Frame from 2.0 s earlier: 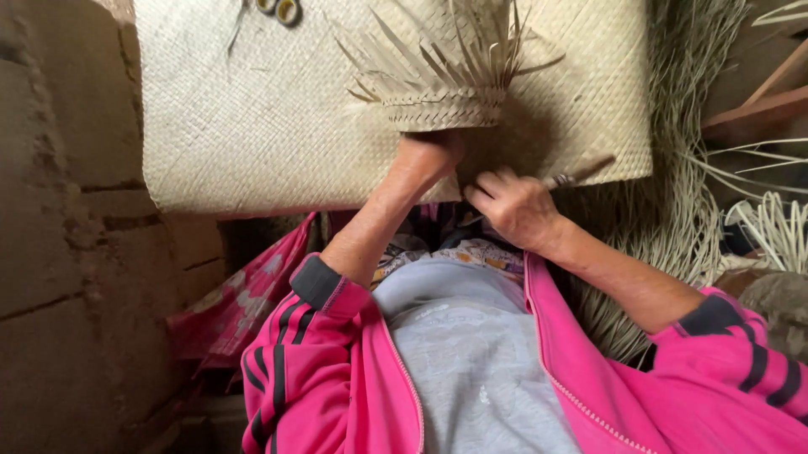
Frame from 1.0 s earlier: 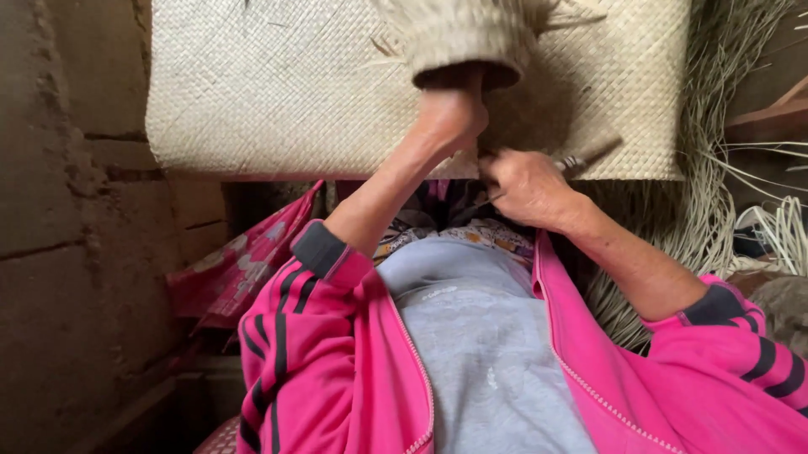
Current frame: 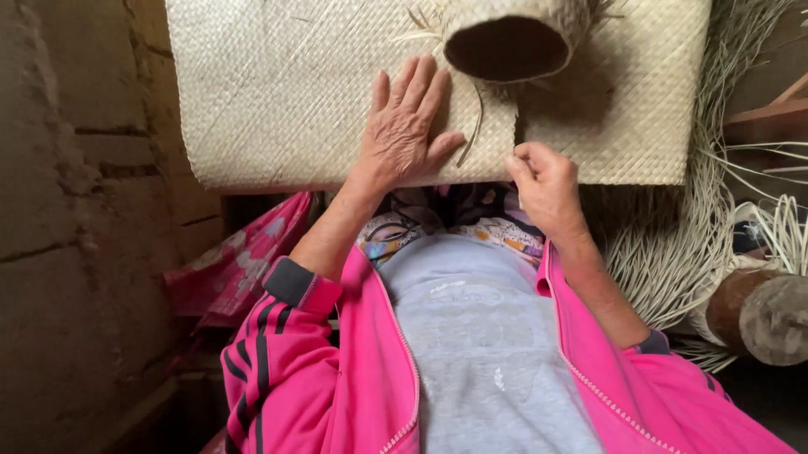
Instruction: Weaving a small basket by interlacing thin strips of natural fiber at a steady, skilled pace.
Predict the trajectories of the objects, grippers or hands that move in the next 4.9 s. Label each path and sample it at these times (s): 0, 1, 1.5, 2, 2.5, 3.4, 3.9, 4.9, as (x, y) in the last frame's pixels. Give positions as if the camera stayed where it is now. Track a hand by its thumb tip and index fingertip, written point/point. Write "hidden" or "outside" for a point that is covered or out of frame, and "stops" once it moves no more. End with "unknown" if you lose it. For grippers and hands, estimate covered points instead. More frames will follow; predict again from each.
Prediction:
small woven basket: (511, 30) (511, 30) (511, 30) (511, 30) (511, 30) outside outside (413, 29)
weaving awl with wooden handle: (565, 195) (580, 167) (584, 183) (582, 178) (576, 177) (574, 184) (571, 184) (613, 38)
left hand: (462, 138)/(442, 71) (438, 162)/(434, 118) (324, 145)/(322, 123) (270, 150)/(264, 125) (422, 139)/(427, 113) (528, 68)/(502, 61) (401, 19)/(400, 10) (408, 117)/(408, 113)
right hand: (511, 162)/(510, 165) (496, 169)/(495, 125) (512, 170)/(507, 135) (498, 172)/(500, 136) (485, 175)/(493, 138) (480, 182)/(503, 178) (483, 173)/(490, 162) outside/(535, 12)

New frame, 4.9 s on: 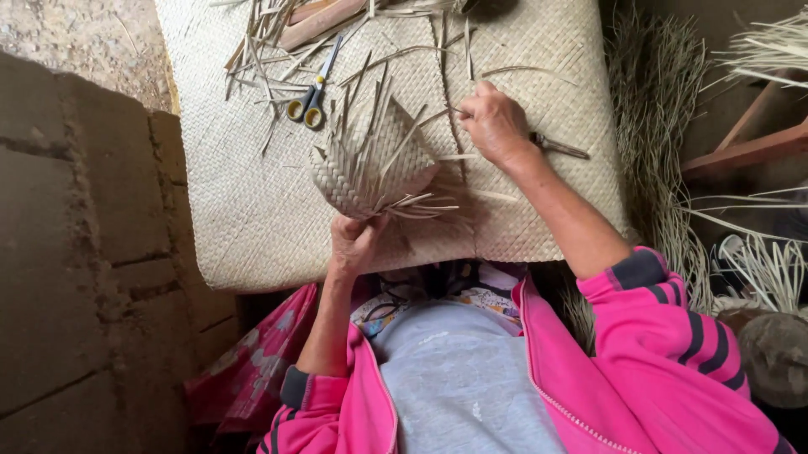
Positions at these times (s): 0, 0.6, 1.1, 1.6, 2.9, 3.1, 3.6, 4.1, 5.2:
small woven basket: (375, 158) (373, 164) (377, 145) (389, 186) (389, 173) (382, 191) (381, 219) (383, 221) (384, 226)
weaving awl with wooden handle: (537, 139) (574, 97) hidden hidden (462, 113) (478, 136) (527, 207) (539, 209) (515, 205)
left hand: (382, 220)/(382, 217) (384, 224)/(385, 226) (393, 213)/(394, 202) (375, 207)/(386, 202) (368, 214)/(376, 198) (375, 222)/(381, 211) (380, 232)/(390, 220) (392, 241)/(385, 206) (380, 243)/(387, 209)
right hand: (466, 117)/(472, 128) (520, 68)/(515, 80) (492, 27)/(489, 31) (427, 62)/(445, 9) (426, 141)/(427, 121) (432, 126)/(447, 77) (438, 228)/(413, 217) (444, 242)/(418, 230) (425, 244)/(411, 236)

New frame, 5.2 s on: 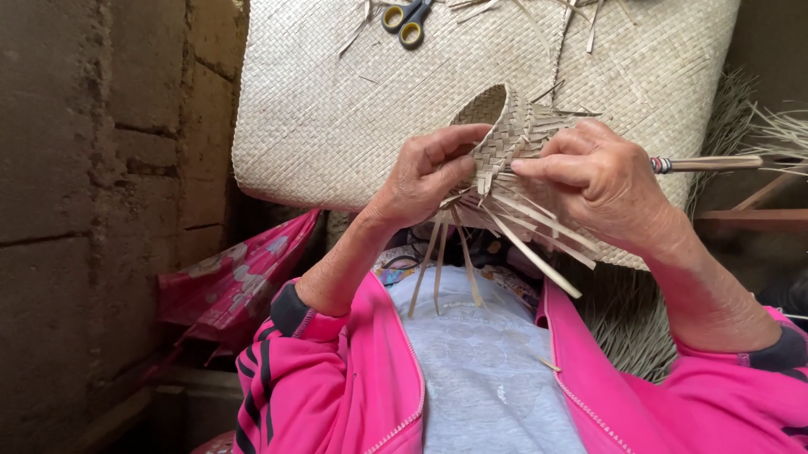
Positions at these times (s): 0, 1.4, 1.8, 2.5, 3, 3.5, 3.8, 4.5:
small woven basket: (511, 145) (495, 149) (492, 144) (496, 145) stops
weaving awl with wooden handle: (660, 165) (614, 174) (611, 173) (614, 171) (617, 171) stops
left hand: (470, 170)/(492, 135) (483, 191)/(474, 173) (471, 168)/(473, 159) (461, 178)/(460, 168) (468, 174)/(464, 166) (462, 164)/(466, 157) (473, 177)/(464, 156) (467, 173)/(459, 161)
right hand: (526, 184)/(515, 171) (501, 176)/(498, 179) (498, 172)/(495, 176) (496, 171)/(496, 173) (499, 173)/(500, 174) stops

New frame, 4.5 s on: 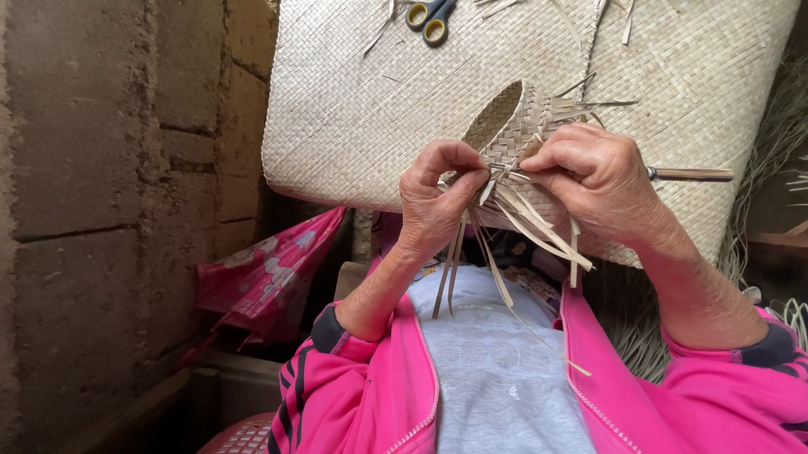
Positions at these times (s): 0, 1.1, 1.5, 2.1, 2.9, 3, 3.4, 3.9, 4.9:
weaving awl with wooden handle: (651, 174) (657, 179) (659, 185) (663, 196) (690, 201) (690, 201) (689, 202) (693, 191) (671, 200)
left hand: (488, 173)/(480, 162) (489, 172)/(474, 162) (473, 181)/(478, 147) (495, 182)/(489, 174) (487, 184)/(493, 153) (492, 189)/(490, 151) (493, 182)/(491, 151) (500, 184)/(498, 153) (500, 193)/(509, 150)
right hand: (522, 174)/(525, 172) (525, 187)/(518, 175) (526, 190)/(515, 175) (537, 205)/(508, 177) (560, 197)/(536, 167) (561, 199)/(537, 167) (568, 204)/(540, 169) (545, 200)/(531, 179) (552, 195)/(531, 180)

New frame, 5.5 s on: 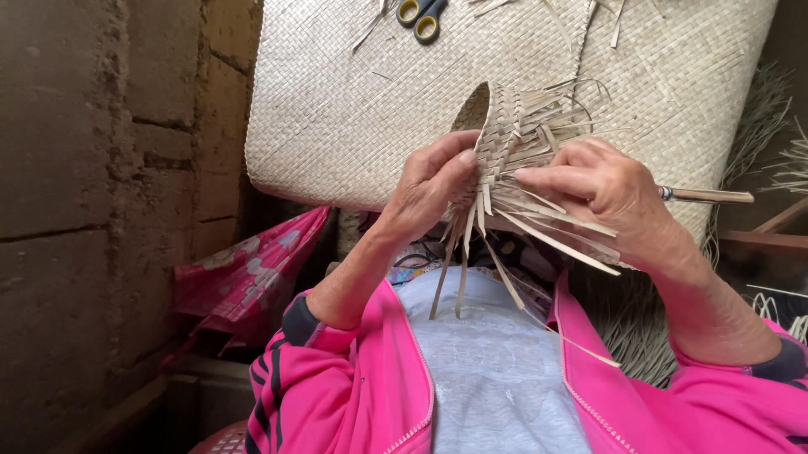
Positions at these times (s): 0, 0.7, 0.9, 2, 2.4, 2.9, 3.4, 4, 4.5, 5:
small woven basket: (508, 146) (512, 147) (516, 150) (514, 131) (518, 126) (500, 125) stops
weaving awl with wooden handle: (664, 193) (679, 185) (671, 177) (664, 177) (630, 182) (618, 179) (611, 184) (614, 181) (619, 176) (619, 174)
left hand: (471, 162)/(488, 140) (475, 189)/(485, 141) (482, 191)/(493, 144) (489, 184)/(497, 169) (486, 177)/(482, 173) (470, 157)/(478, 147) (456, 164)/(454, 159) (466, 172)/(463, 162) stops
right hand: (546, 197)/(518, 181) (534, 208)/(517, 180) (523, 199)/(517, 185) (531, 178)/(519, 171) (517, 168)/(507, 167) (505, 164)/(495, 166) (501, 167)/(490, 168) (502, 168)/(492, 169) stops

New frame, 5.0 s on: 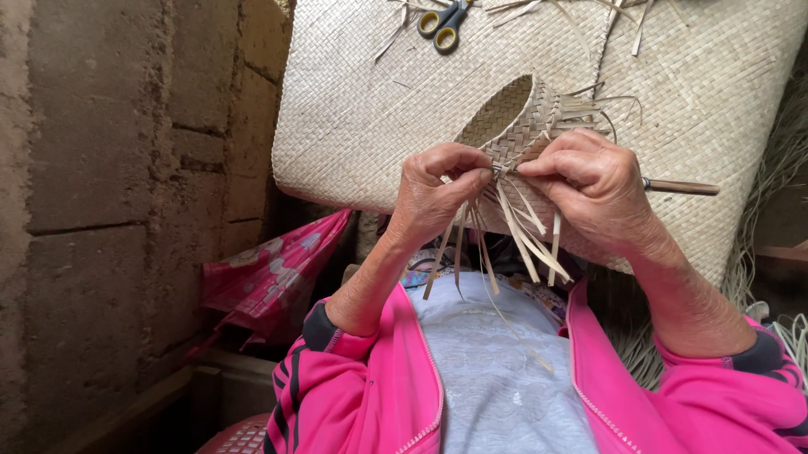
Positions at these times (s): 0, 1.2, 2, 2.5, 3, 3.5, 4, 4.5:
small woven basket: (524, 136) (523, 136) (523, 138) (514, 144) (514, 143) (513, 142) (500, 143) (497, 143)
weaving awl with wooden handle: (645, 184) (654, 187) (663, 207) (653, 211) (654, 210) (650, 210) (632, 219) (627, 221)
left hand: (490, 178)/(491, 167) (475, 142)/(480, 135) (508, 196)/(499, 172) (504, 195)/(499, 178) (503, 192)/(496, 177) (508, 186)/(499, 181) (494, 185)/(475, 167) (461, 189)/(479, 148)
right hand: (525, 175)/(521, 174) (537, 176)/(513, 175) (521, 201)/(507, 165) (523, 204)/(512, 168) (530, 201)/(514, 169) (532, 188)/(515, 163) (531, 190)/(496, 175) (512, 195)/(491, 169)

